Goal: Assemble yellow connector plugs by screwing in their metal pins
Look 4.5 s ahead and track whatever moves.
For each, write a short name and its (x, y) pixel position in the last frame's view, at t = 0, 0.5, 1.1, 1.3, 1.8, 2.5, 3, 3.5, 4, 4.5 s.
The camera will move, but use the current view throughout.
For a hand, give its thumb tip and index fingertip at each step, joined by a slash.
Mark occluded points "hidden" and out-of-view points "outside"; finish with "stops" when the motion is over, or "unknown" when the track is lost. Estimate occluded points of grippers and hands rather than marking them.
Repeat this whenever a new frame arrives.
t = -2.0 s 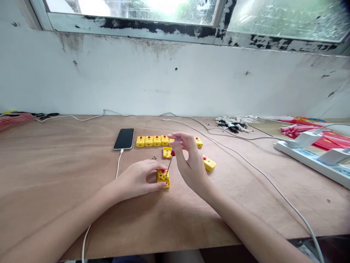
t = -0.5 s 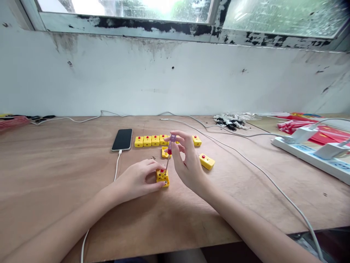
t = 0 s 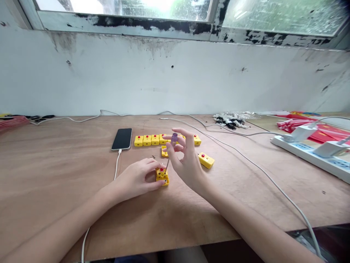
purple-handled screwdriver: (172, 149) (172, 149) (173, 149) (181, 144) (172, 169) (172, 167) (172, 167) (175, 158) (173, 164) (179, 149)
small yellow cover plate with hole: (161, 172) (161, 172) (161, 171) (161, 172) (159, 169) (159, 169) (158, 160) (147, 165) (146, 170) (145, 170)
left hand: (164, 181)/(166, 173) (164, 181)/(166, 173) (164, 181)/(167, 167) (163, 177)/(165, 167) (159, 172)/(162, 169) (159, 171)/(162, 167) (157, 163)/(160, 159) (152, 167)/(154, 164) (156, 172)/(157, 172) (141, 162)/(148, 162)
right hand: (168, 145)/(172, 133) (169, 144)/(169, 133) (174, 142)/(172, 132) (178, 139)/(173, 132) (166, 183)/(163, 172) (159, 183)/(164, 169) (159, 184)/(165, 170) (167, 162)/(165, 162) (165, 172)/(164, 169) (169, 150)/(164, 153)

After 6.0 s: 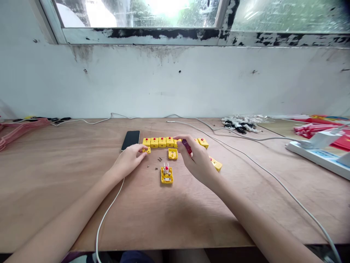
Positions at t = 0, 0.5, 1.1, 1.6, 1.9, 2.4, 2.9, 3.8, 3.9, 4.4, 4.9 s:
purple-handled screwdriver: (188, 148) (200, 144) (187, 155) (178, 154) (177, 156) (175, 155) (175, 154) (171, 154) (171, 155) (172, 153) (173, 153)
small yellow cover plate with hole: (146, 150) (151, 155) stops
left hand: (147, 153)/(149, 151) (154, 156)/(156, 154) (166, 173)/(164, 175) (163, 173)/(163, 175) (163, 174)/(163, 175) (163, 173)/(163, 175) (163, 173)/(163, 175) (165, 174)/(163, 177) (165, 174)/(164, 177) stops
right hand: (178, 143)/(173, 142) (191, 135)/(186, 136) (188, 137)/(185, 145) (180, 144)/(179, 150) (177, 145)/(176, 150) (172, 148)/(176, 145) (174, 147)/(171, 140) (172, 145)/(167, 143) (170, 146)/(167, 143) (171, 147)/(169, 143) (174, 147)/(171, 138)

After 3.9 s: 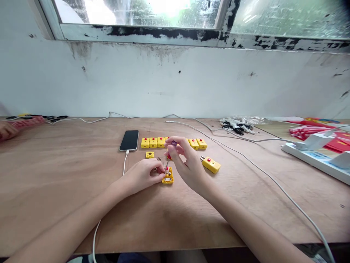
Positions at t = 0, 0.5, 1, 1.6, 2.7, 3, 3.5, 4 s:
right hand: (170, 146)/(167, 143) (171, 147)/(169, 143) (173, 147)/(171, 138) (169, 149)/(171, 141) (172, 148)/(173, 139) (171, 149)/(170, 138) (172, 148)/(170, 137) (172, 149)/(170, 134)

